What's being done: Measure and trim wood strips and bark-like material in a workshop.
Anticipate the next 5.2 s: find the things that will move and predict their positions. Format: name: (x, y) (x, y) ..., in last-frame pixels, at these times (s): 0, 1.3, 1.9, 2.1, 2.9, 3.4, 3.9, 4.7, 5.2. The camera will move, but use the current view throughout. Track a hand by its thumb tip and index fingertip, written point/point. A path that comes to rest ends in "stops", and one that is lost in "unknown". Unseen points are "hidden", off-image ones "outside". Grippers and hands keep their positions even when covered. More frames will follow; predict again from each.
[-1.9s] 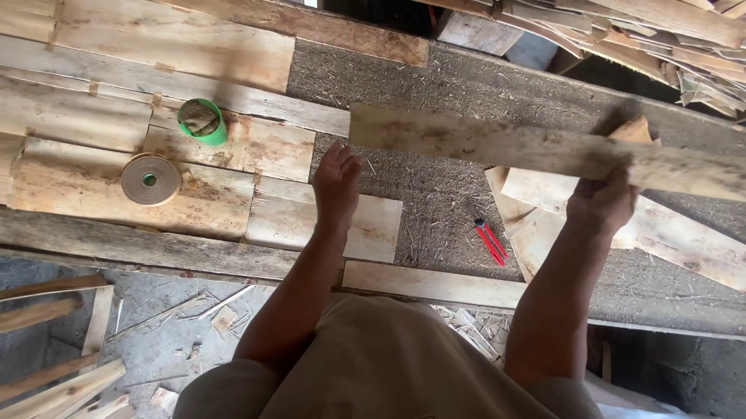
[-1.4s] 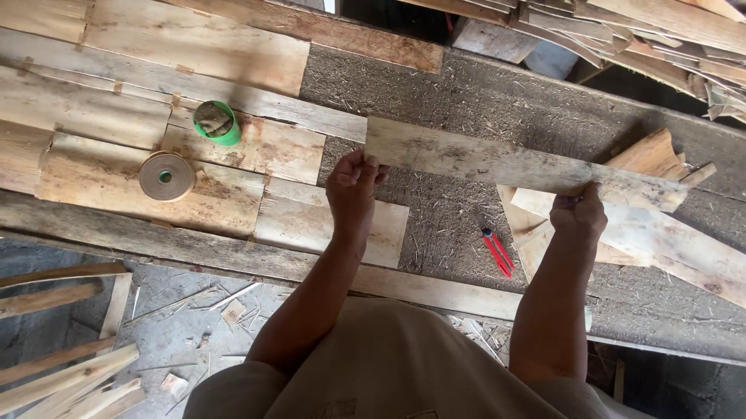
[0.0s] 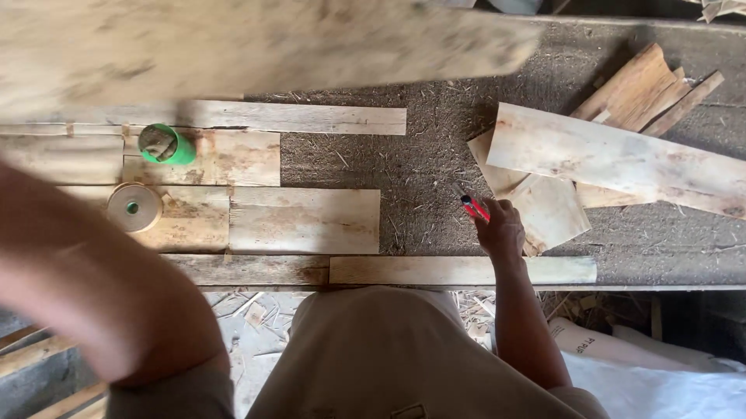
long pale wood veneer strip with dark speckles: (198, 49) (265, 239) (292, 215) (291, 214) (293, 215) (291, 215) (288, 214) (282, 215) (280, 215)
red utility knife: (476, 209) (484, 193) (461, 192) (455, 189) (450, 187) (450, 190) (451, 195) (457, 205) (444, 184)
left hand: (52, 93)/(64, 66) (425, 187)/(444, 163) (429, 190)/(432, 176) (432, 190)/(433, 175) (426, 192)/(435, 170) (425, 193)/(433, 170) (425, 189)/(431, 171) (433, 187)/(431, 170) (429, 191)/(431, 171)
right hand: (475, 218)/(483, 199) (481, 203)/(487, 200) (466, 200)/(460, 182) (461, 204)/(454, 178) (459, 207)/(452, 176) (460, 211)/(450, 179) (461, 211)/(451, 185) (464, 218)/(456, 198) (454, 199)/(446, 171)

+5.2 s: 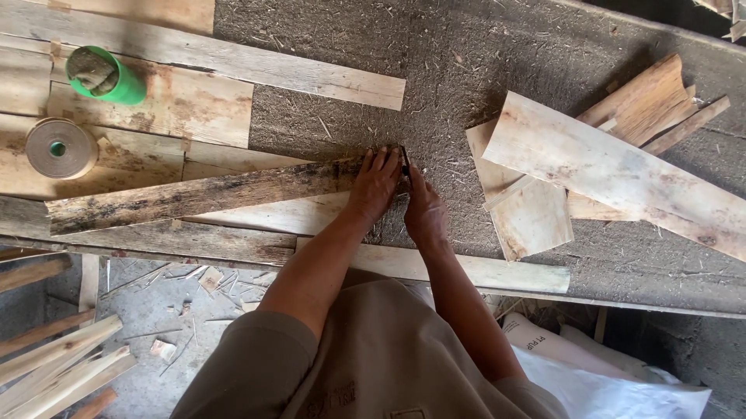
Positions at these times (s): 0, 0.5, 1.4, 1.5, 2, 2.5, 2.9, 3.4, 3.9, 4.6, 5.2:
red utility knife: (408, 177) (413, 197) (409, 177) (409, 174) (419, 206) (409, 175) stops
right hand: (419, 193)/(413, 162) (425, 211)/(419, 187) (417, 190)/(414, 165) (418, 190)/(412, 164) (429, 218)/(417, 192) (420, 184)/(412, 162) (418, 189)/(414, 168) (417, 189)/(415, 167) (421, 195)/(413, 170) (421, 188)/(417, 166) (417, 189)/(414, 162)

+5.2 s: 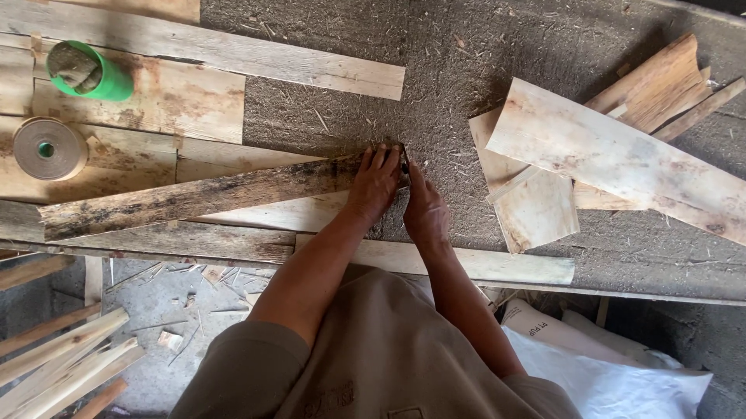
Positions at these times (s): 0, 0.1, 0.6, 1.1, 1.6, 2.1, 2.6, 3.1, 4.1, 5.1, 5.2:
long pale wood veneer strip with dark speckles: (221, 192) (222, 191) (224, 194) (223, 193) (222, 193) (221, 193) (229, 195) (240, 205) hidden (452, 80) (452, 71)
red utility knife: (408, 175) (409, 175) (423, 197) (409, 173) (410, 176) (416, 194) (442, 203) (463, 213) stops
left hand: (395, 179)/(399, 163) (396, 177)/(399, 160) (396, 175)/(398, 158) (390, 176)/(398, 154) (391, 176)/(397, 156) (391, 175)/(396, 155) (388, 189)/(389, 143) (400, 200)/(402, 160) (148, 140)/(180, 124) (308, 64)/(311, 58) (325, 59)/(326, 47)
right hand: (417, 188)/(414, 161) (418, 189)/(415, 160) (429, 206)/(421, 191) (419, 186)/(414, 164) (419, 188)/(415, 163) (427, 202)/(414, 182) (447, 214)/(452, 210) (417, 181)/(420, 157) (319, 273)/(328, 175) (407, 108)/(420, 44) (419, 97)/(423, 40)

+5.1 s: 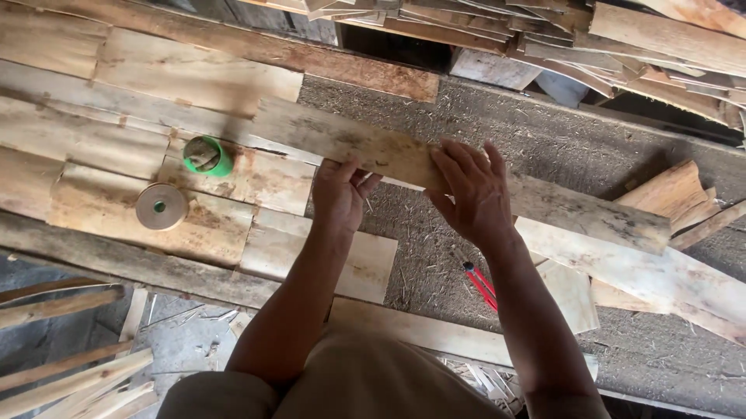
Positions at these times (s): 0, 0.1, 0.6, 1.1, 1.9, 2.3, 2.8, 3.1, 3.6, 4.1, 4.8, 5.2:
long pale wood veneer strip with dark speckles: (460, 172) (461, 166) (530, 121) (534, 126) (539, 122) (539, 123) (543, 127) (547, 128) (531, 121) stops
red utility knife: (478, 282) (478, 282) (478, 282) (478, 282) (478, 282) (478, 282) (478, 282) (478, 282) (478, 282) (463, 283) (485, 312) (435, 183)
left hand: (353, 154)/(356, 149) (366, 150)/(367, 142) (368, 129)/(375, 118) (392, 99)/(401, 71) (401, 105)/(398, 76) (390, 101)/(408, 78) (405, 108)/(415, 85) (400, 107)/(410, 81) (401, 105)/(408, 84) (400, 109)/(404, 89) (407, 115)/(411, 95) (404, 112)/(407, 88)
right hand: (426, 190)/(437, 148) (436, 182)/(440, 143) (514, 132)/(509, 97) (526, 141)/(517, 104) (533, 128)/(522, 103) (529, 133)/(521, 106) (529, 141)/(533, 111) (532, 145)/(539, 114) (524, 146)/(540, 104) (462, 282)/(482, 264) (483, 315)/(490, 303) (433, 196)/(440, 187)

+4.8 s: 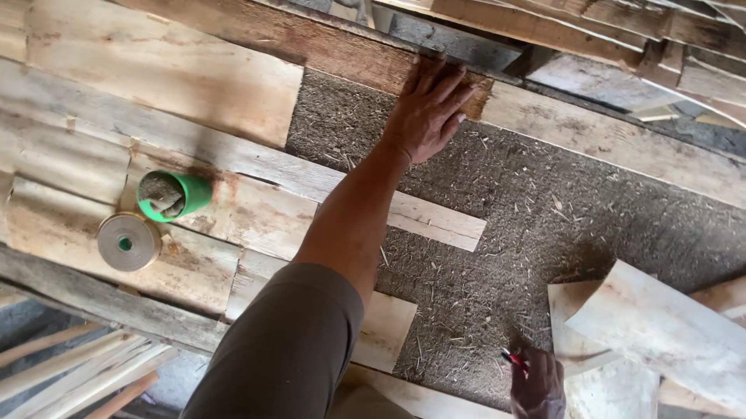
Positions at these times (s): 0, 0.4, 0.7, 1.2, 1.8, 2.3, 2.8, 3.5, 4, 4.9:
red utility knife: (516, 363) (488, 237) (480, 135) (477, 110) (476, 105) (475, 102) (473, 107) (467, 118) (464, 132) (470, 129)
left hand: (466, 117)/(478, 83) (463, 110)/(474, 71) (461, 109)/(470, 76) (460, 108)/(471, 71) (457, 105)/(470, 72) stops
right hand: (512, 362)/(524, 353) (484, 251)/(495, 238) (482, 149)/(496, 128) (483, 142)/(493, 100) (473, 148)/(495, 98) (479, 136)/(491, 97) (477, 136)/(486, 101) (473, 142)/(477, 112) (470, 149)/(474, 127) (480, 148)/(480, 126)

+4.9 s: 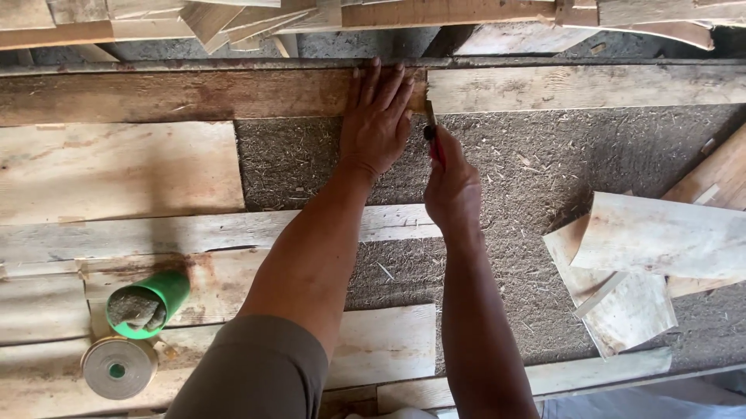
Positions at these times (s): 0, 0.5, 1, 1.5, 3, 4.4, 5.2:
red utility knife: (434, 140) (429, 113) (427, 110) (431, 123) (425, 112) (435, 149) (426, 111)
right hand: (447, 150)/(439, 128) (440, 124)/(435, 100) (435, 120)/(433, 97) (437, 129)/(428, 112) (435, 119)/(431, 99) (443, 159)/(437, 140) (432, 121)/(429, 97)

